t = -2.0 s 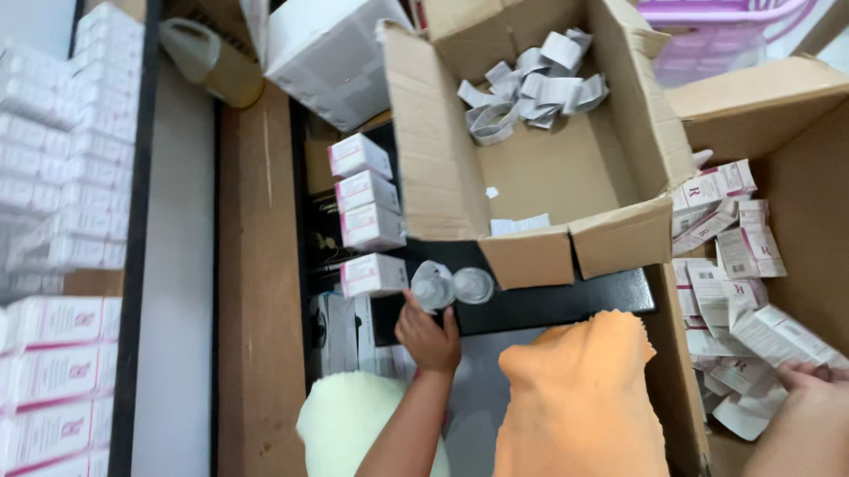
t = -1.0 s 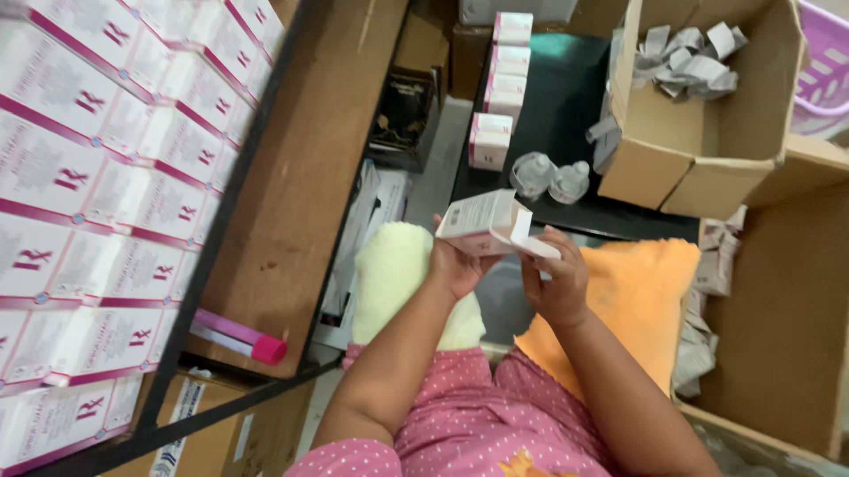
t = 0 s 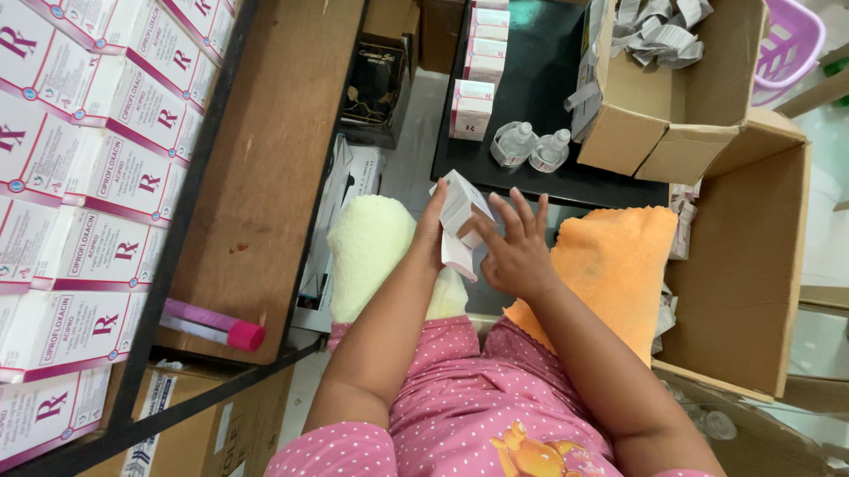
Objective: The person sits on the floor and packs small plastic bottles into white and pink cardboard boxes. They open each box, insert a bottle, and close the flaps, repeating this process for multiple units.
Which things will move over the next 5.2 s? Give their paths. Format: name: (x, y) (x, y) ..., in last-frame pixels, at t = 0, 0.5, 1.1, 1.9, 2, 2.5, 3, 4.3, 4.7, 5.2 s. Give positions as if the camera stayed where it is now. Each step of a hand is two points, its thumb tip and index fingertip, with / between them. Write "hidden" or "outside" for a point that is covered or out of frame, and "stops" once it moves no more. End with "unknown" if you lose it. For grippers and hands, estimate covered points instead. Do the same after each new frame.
white and pink medicine carton: (462, 220) (471, 193) (522, 203) (489, 193) (489, 190) (459, 183) (445, 189) (486, 181) (489, 192) (486, 198)
folded paper leaflet strip: (499, 148) (499, 148) (499, 148) (499, 148) (499, 148) (499, 148) (500, 163) (507, 250) (522, 240) (510, 244)
left hand: (436, 182)/(468, 191) (488, 213)/(443, 176) (502, 233)/(505, 206) (489, 222)/(469, 168) (490, 219)/(466, 164) (478, 210)/(437, 169) (469, 197)/(414, 171) (507, 203)/(470, 179) (509, 206)/(482, 183) (508, 207)/(480, 168)
right hand: (493, 248)/(475, 218) (535, 215)/(532, 204) (556, 197)/(556, 180) (514, 229)/(511, 213) (512, 227)/(510, 211) (540, 198)/(547, 180) (486, 202)/(488, 171) (512, 207)/(512, 194) (513, 182)/(538, 161) (500, 193)/(505, 191)

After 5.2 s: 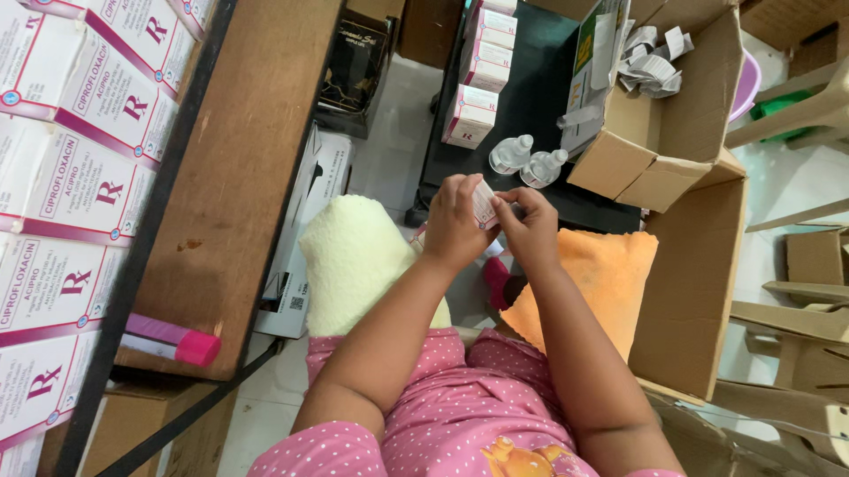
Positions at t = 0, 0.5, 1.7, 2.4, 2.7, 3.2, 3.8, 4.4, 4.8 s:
white and pink medicine carton: (482, 207) (453, 188) (462, 194) (460, 171) (472, 165) stops
small clear plastic bottle: (509, 154) (509, 154) (509, 154) (511, 192) (531, 203) (505, 238) (528, 242) (522, 223) (519, 219)
folded paper leaflet strip: (495, 248) (511, 266) (512, 213) (511, 221) (526, 232) (554, 261) (540, 258) (486, 206) (512, 232)
left hand: (502, 216)/(479, 175) (426, 168)/(434, 166) (474, 217)/(447, 177) (473, 201)/(424, 161) (477, 217)/(441, 178) (510, 263)/(505, 218) (521, 268)/(526, 227) (528, 249)/(506, 204) (527, 241)/(502, 210)
right hand: (494, 201)/(499, 198) (510, 222)/(509, 193) (507, 186)/(530, 156) (517, 192)/(526, 184) (540, 203)/(545, 197) (573, 191)/(560, 184) (536, 199)/(538, 201) (568, 214)/(522, 202) (550, 225)/(519, 202)

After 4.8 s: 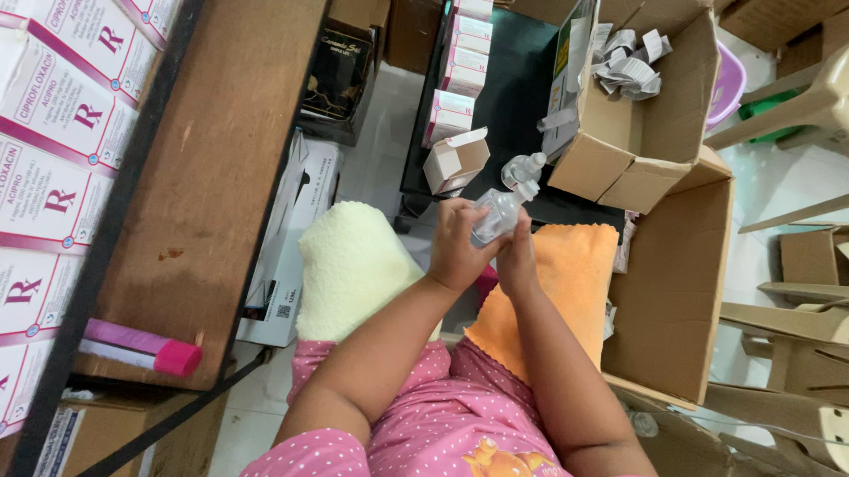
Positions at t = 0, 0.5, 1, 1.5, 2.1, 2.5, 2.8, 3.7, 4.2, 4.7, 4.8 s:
small clear plastic bottle: (497, 215) (495, 205) (528, 202) (475, 167) (474, 155) (473, 159) (483, 165) (465, 172) hidden hidden hidden
folded paper leaflet strip: (488, 228) (493, 211) (519, 208) (466, 176) (472, 168) hidden hidden hidden hidden hidden hidden
left hand: (509, 236)/(483, 206) (493, 234)/(489, 209) (474, 207)/(471, 171) (468, 197)/(450, 154) (467, 192)/(449, 164) (463, 196)/(446, 155) (463, 199)/(454, 158) (456, 194)/(437, 159) (454, 202)/(460, 173) (450, 194)/(446, 161) (452, 192)/(442, 157)
right hand: (531, 220)/(501, 199) (491, 226)/(491, 203) (519, 216)/(527, 196) (472, 190)/(486, 154) (464, 179)/(486, 141) (457, 178)/(489, 158) (471, 184)/(498, 159) (457, 182)/(468, 153) (498, 165)/(512, 148) (475, 177)/(473, 159) (473, 182)/(471, 165)

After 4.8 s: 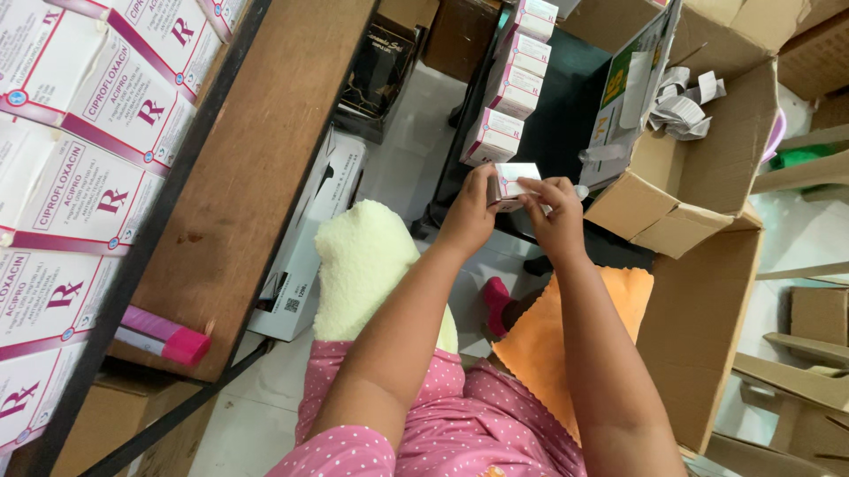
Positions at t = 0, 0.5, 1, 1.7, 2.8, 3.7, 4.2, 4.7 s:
white and pink medicine carton: (513, 186) (516, 193) (541, 151) (533, 136) stops
white and pink medicine carton: hidden hidden hidden hidden (606, 311) (731, 298) (491, 214) (521, 238)
small clear plastic bottle: (578, 193) (578, 193) (561, 195) (542, 197) (521, 196) stops
left hand: (497, 205)/(494, 168) (485, 213)/(493, 174) (484, 219)/(484, 190) (499, 227)/(501, 196) (496, 229)/(498, 207) (491, 217)/(484, 193) (531, 312)/(475, 193) (528, 302)/(504, 206)
right hand: (521, 197)/(522, 179) (508, 208)/(521, 199) (537, 166)/(551, 144) (537, 206)/(534, 179) (598, 303)/(599, 298) (737, 348)/(711, 324) (538, 355)/(544, 303) (548, 295)/(571, 260)

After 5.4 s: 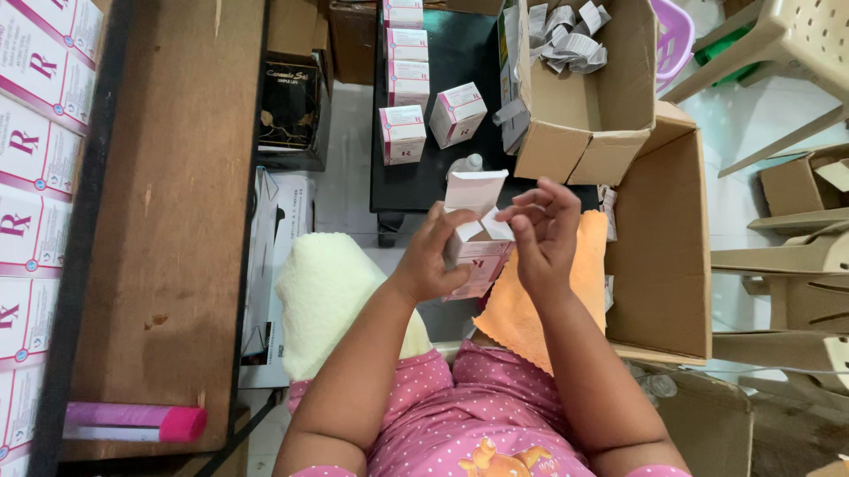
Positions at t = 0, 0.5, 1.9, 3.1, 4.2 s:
white and pink medicine carton: (476, 245) (471, 260) (435, 159) stops
small clear plastic bottle: (466, 167) (466, 167) (466, 167) (466, 167) (475, 236)
folded paper leaflet strip: hidden hidden hidden (499, 231) (465, 259)
left hand: (465, 266)/(473, 213) (465, 260)/(448, 182) (402, 192)/(421, 203) (493, 239)/(486, 209) (452, 208)/(446, 215)
right hand: (515, 218)/(535, 188) (497, 212)/(497, 206) (529, 102)/(536, 79) (510, 187)/(513, 209) (483, 262)/(462, 226)

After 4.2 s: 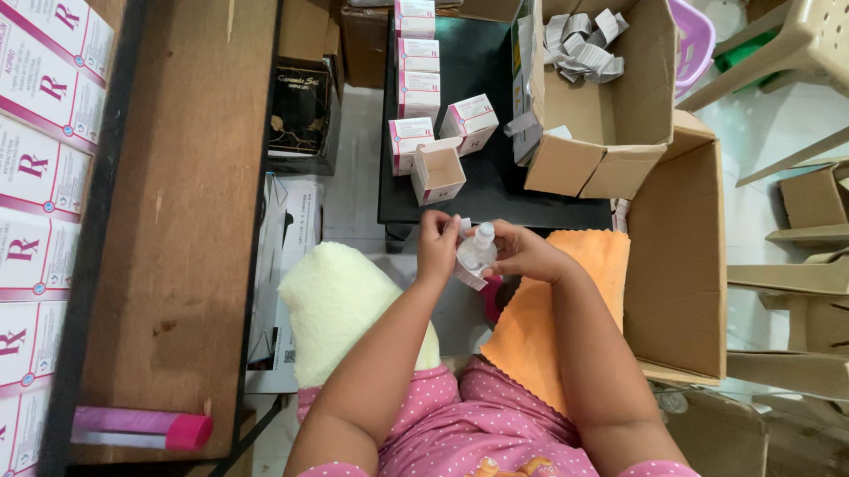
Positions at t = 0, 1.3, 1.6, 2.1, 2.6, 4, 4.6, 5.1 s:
white and pink medicine carton: (438, 171) (438, 171) (439, 164) (446, 172) (445, 169) (450, 173) stops
small clear plastic bottle: (479, 248) (490, 205) (461, 193) (455, 157) (453, 153) hidden hidden hidden
folded paper leaflet strip: (467, 269) (486, 226) (458, 213) (458, 176) hidden hidden hidden hidden
left hand: (455, 217)/(449, 224) (473, 222)/(462, 197) (457, 211)/(437, 172) (455, 220)/(435, 174) (447, 222)/(435, 174) (453, 222)/(436, 175) (452, 219)/(434, 178) (453, 221)/(444, 182)
right hand: (487, 274)/(466, 237) (493, 235)/(504, 188) (471, 220)/(466, 177) (450, 182)/(479, 153) (442, 184)/(473, 148) (465, 175)/(462, 160) (473, 182)/(466, 173) (462, 199)/(468, 180)

